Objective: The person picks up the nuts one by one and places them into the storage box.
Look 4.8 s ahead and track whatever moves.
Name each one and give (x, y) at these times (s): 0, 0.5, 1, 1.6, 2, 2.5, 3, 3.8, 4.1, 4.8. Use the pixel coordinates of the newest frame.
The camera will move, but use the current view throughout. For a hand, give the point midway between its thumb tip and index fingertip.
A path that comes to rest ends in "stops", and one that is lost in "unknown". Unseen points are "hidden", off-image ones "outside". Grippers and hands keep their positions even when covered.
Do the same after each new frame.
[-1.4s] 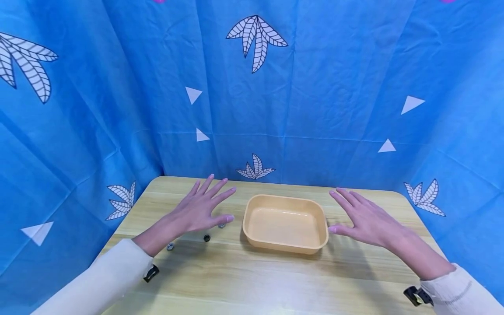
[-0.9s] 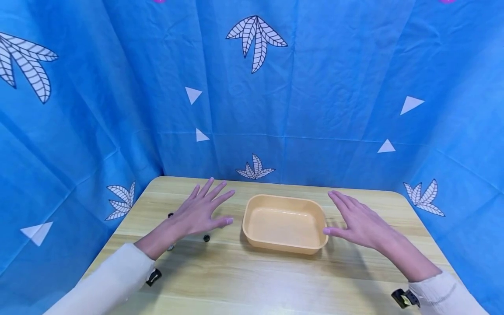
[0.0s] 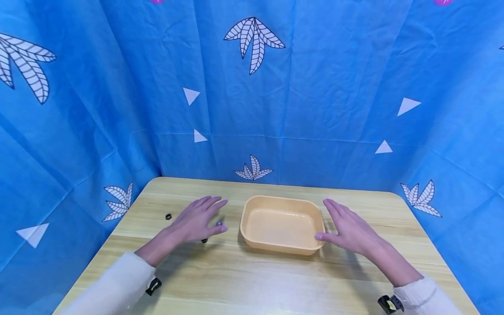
silver hex nut: (220, 224) (220, 224) (220, 224) (220, 224) (220, 224) (219, 225) (219, 224) (221, 222) (222, 220) (226, 216)
left hand: (223, 214) (219, 219) (218, 223) (218, 228) (217, 226) (216, 226) (218, 226) (219, 225) (220, 224) (223, 219)
right hand: (319, 218) (315, 221) (315, 222) (315, 224) (315, 225) (320, 226) (321, 231) stops

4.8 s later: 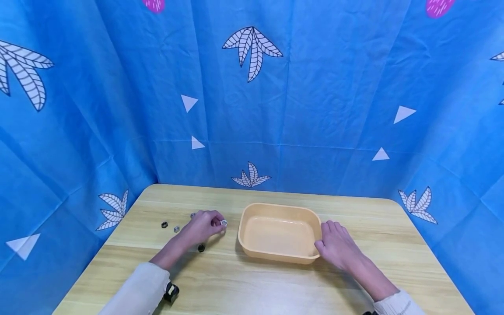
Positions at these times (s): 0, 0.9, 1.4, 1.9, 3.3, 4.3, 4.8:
silver hex nut: (224, 223) (234, 215) (245, 214) (255, 216) (263, 233) stops
left hand: (221, 226) (232, 218) (243, 216) (253, 220) (259, 237) (260, 233) (258, 225)

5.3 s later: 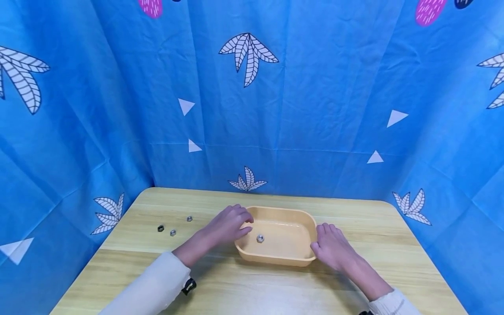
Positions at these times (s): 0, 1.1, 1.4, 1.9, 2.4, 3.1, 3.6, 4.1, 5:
black hex nut: (198, 253) (198, 253) (198, 253) (198, 253) (198, 253) (197, 251) (198, 250) (200, 243) (226, 222)
left hand: (249, 226) (224, 228) (218, 232) (207, 241) (198, 249) (196, 254) (195, 253) (199, 247) (225, 225)

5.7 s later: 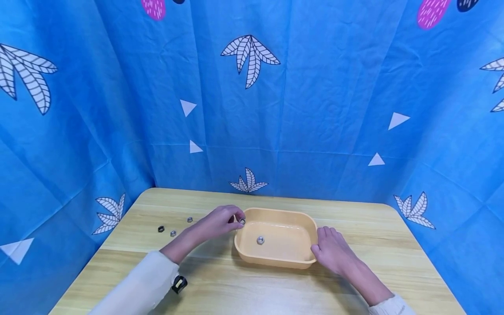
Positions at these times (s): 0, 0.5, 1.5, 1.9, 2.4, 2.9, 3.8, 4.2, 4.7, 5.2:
black hex nut: (242, 221) (249, 221) (263, 224) (266, 225) (269, 232) (273, 238) (275, 243) stops
left hand: (241, 224) (248, 224) (262, 228) (265, 229) (268, 236) (269, 244) (268, 247) (267, 247) (268, 247) (267, 224)

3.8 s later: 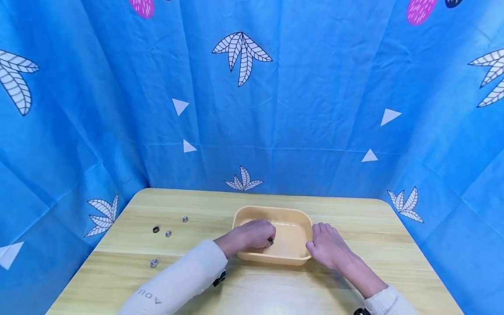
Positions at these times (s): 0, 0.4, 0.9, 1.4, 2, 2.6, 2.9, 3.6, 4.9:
left hand: (263, 244) (263, 245) (263, 245) (262, 222) (243, 219) (225, 222) (219, 225) (192, 224) (169, 230)

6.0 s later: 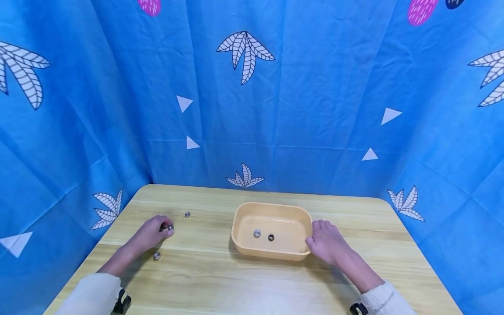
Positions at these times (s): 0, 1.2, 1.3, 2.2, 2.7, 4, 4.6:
silver hex nut: (170, 227) (172, 225) (172, 225) (185, 219) (195, 217) (225, 208) (235, 209)
left hand: (168, 230) (170, 226) (171, 225) (183, 221) (192, 218) (224, 212) (234, 211)

